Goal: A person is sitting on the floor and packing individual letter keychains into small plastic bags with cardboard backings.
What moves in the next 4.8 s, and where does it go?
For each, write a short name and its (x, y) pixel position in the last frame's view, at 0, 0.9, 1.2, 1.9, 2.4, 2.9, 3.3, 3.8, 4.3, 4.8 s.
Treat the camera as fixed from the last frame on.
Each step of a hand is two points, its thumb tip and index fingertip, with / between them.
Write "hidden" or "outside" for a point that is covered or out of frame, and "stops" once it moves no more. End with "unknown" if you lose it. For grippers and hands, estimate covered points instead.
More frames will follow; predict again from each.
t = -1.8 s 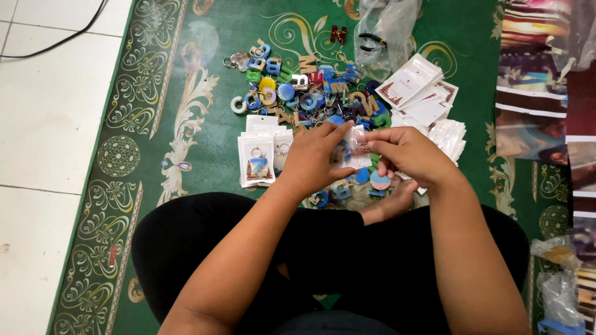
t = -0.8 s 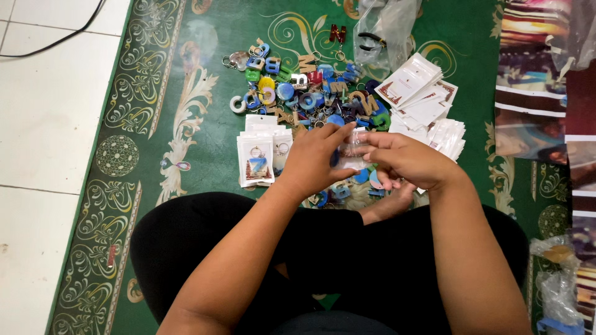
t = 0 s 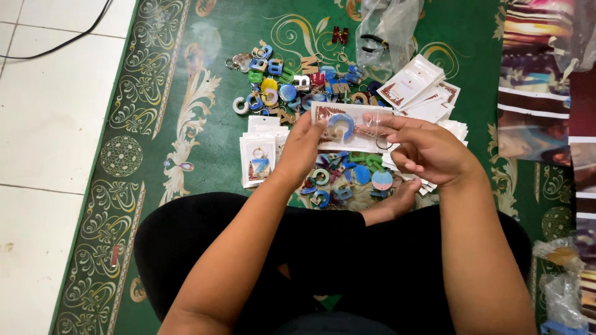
white plastic pouch with blue letter C keychain: (351, 128) (349, 124) (344, 119) (364, 139) (350, 149) (349, 148) (347, 144) (347, 143) (345, 149) (345, 148)
left hand: (325, 119)/(325, 108) (326, 123)/(332, 116) (322, 118)/(325, 112) (350, 154)/(348, 149) (346, 129)/(347, 125) (348, 129)/(346, 125) (337, 121)/(343, 119) (331, 118)/(339, 115) (344, 130)/(341, 128) (341, 130)/(338, 129)
right hand: (395, 139)/(370, 119) (389, 138)/(365, 118) (394, 121)/(388, 103) (375, 119)/(377, 116) (352, 130)/(356, 110) (353, 131)/(362, 116) (363, 124)/(369, 108) (371, 123)/(377, 108) (345, 137)/(351, 118) (350, 130)/(354, 113)

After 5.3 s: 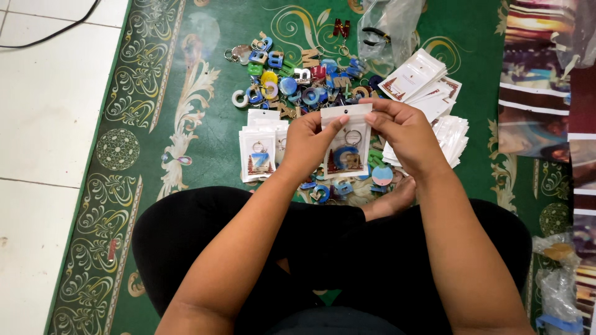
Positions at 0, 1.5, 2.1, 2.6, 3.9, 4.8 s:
white plastic pouch with blue letter C keychain: (346, 141) (354, 112) (345, 105) (291, 104) (258, 124) (258, 124)
white plastic pouch with printed card backing: hidden hidden hidden hidden (424, 88) (350, 83)
left hand: (344, 120)/(340, 120) (335, 119)/(343, 119) (323, 112)/(327, 112) (274, 110)/(274, 110) (314, 133)/(313, 120) (329, 111)/(332, 113)
right hand: (366, 119)/(363, 103) (365, 108)/(367, 99) (351, 143)/(353, 113) (363, 131)/(365, 124) (407, 108)/(415, 93) (365, 94)/(367, 89)

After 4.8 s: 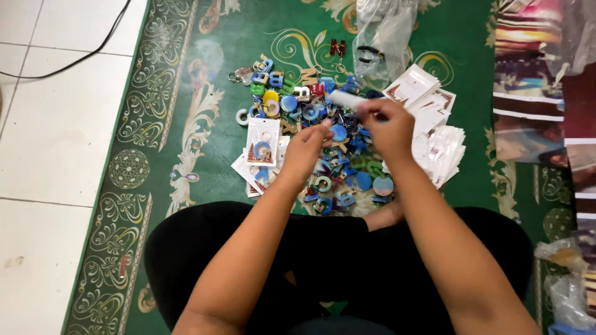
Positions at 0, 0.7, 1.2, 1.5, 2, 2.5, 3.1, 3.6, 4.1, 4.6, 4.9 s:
white plastic pouch with printed card backing: (348, 100) (348, 133) (320, 132) (329, 131) (331, 144) (338, 137) (341, 143) (343, 146) (334, 138) (329, 132) (328, 132)
left hand: (329, 127)/(332, 130) (325, 135)/(329, 131) (349, 145)/(338, 154) (342, 137)/(335, 154) (337, 142)/(332, 160) (354, 154)/(325, 123) (346, 164)/(340, 118) (348, 169)/(345, 122) (345, 160)/(334, 120) (343, 149)/(325, 112) (342, 149)/(324, 112)
right hand: (363, 110)/(364, 106) (372, 118)/(370, 110) (345, 140)/(345, 134) (340, 148)/(343, 141) (341, 148)/(346, 141) (351, 134)/(356, 127) (357, 141)/(349, 136) (353, 149)/(343, 147) (355, 131)/(351, 135) (343, 166)/(345, 162) (338, 166)/(349, 152)

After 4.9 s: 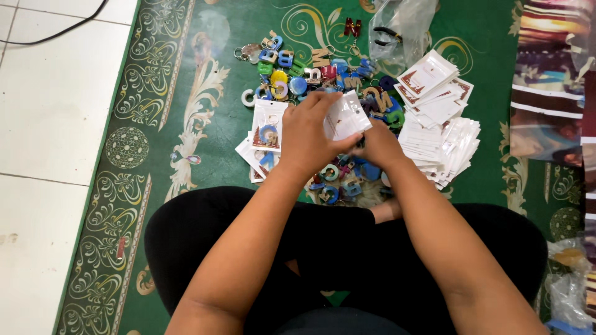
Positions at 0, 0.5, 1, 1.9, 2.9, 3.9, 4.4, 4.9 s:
white plastic pouch with printed card backing: (345, 116) (342, 116) (346, 120) (345, 116) (357, 123) stops
blue and gold letter H keychain: hidden (368, 106) (402, 108) (384, 111) (386, 116) (394, 107) (399, 105) (399, 107)
left hand: (358, 136)/(341, 94) (357, 134)/(337, 95) (360, 136)/(340, 98) (358, 134)/(337, 97) (369, 143)/(355, 98) (366, 138)/(349, 97) stops
right hand: (347, 153)/(359, 139) (371, 105)/(371, 104) (404, 115)/(404, 94) (391, 93)/(382, 93) (385, 98)/(381, 99) (403, 87)/(385, 85) (403, 113)/(393, 83) (399, 115)/(395, 90)

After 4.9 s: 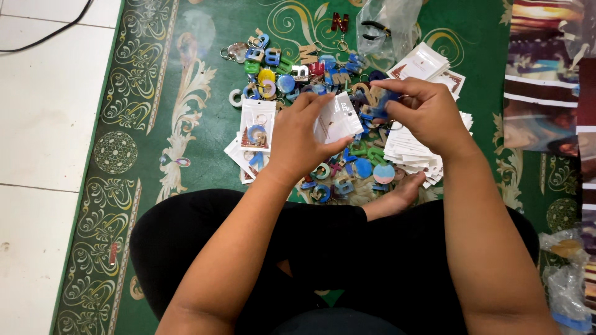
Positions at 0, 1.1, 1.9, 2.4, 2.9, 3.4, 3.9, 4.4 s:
white plastic pouch with printed card backing: (336, 118) (339, 120) (339, 124) (342, 129) (341, 128) (336, 108) stops
blue and gold letter H keychain: (383, 102) (372, 109) (359, 122) (350, 129) (338, 135) (345, 110) (342, 116) (340, 113)
left hand: (349, 137)/(332, 95) (350, 138)/(335, 96) (349, 146)/(339, 100) (352, 150)/(345, 105) (350, 149)/(343, 105) (305, 98)/(316, 94) (309, 100)/(321, 98) (308, 97)/(322, 97)
right hand: (384, 110)/(378, 85) (375, 111)/(372, 93) (367, 126)/(364, 108) (362, 128)/(360, 113) (353, 131)/(349, 123) (369, 105)/(362, 100) (370, 112)/(362, 109) (382, 108)/(364, 103)

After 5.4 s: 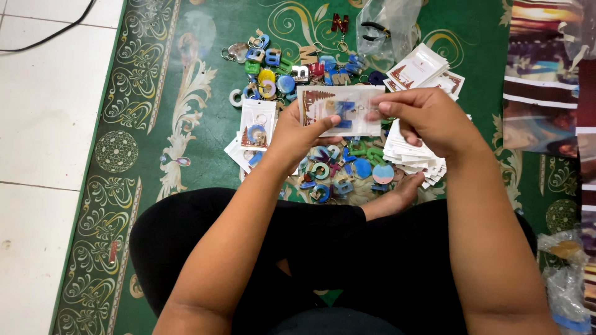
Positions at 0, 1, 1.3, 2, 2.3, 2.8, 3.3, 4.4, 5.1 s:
white plastic pouch with printed card backing: (341, 111) (343, 113) (346, 116) (345, 112) (345, 108) (352, 98) (339, 133) stops
blue and gold letter H keychain: (339, 114) (337, 115) (334, 116) (328, 116) (330, 114) (339, 111) (341, 147) stops
left hand: (339, 117)/(329, 103) (341, 120)/(331, 104) (343, 124)/(334, 111) (333, 107)/(336, 108) (330, 104)/(332, 106) (331, 103)/(339, 106) (348, 115)/(342, 117) (340, 108)/(335, 109) (325, 102)/(336, 111)
right hand: (384, 110)/(371, 101) (394, 123)/(369, 107) (395, 133)/(357, 111) (389, 119)/(362, 107) (384, 106)/(378, 101) (370, 104)/(373, 97) (345, 109)/(346, 109) (345, 107)/(350, 111) (355, 100)/(351, 104)

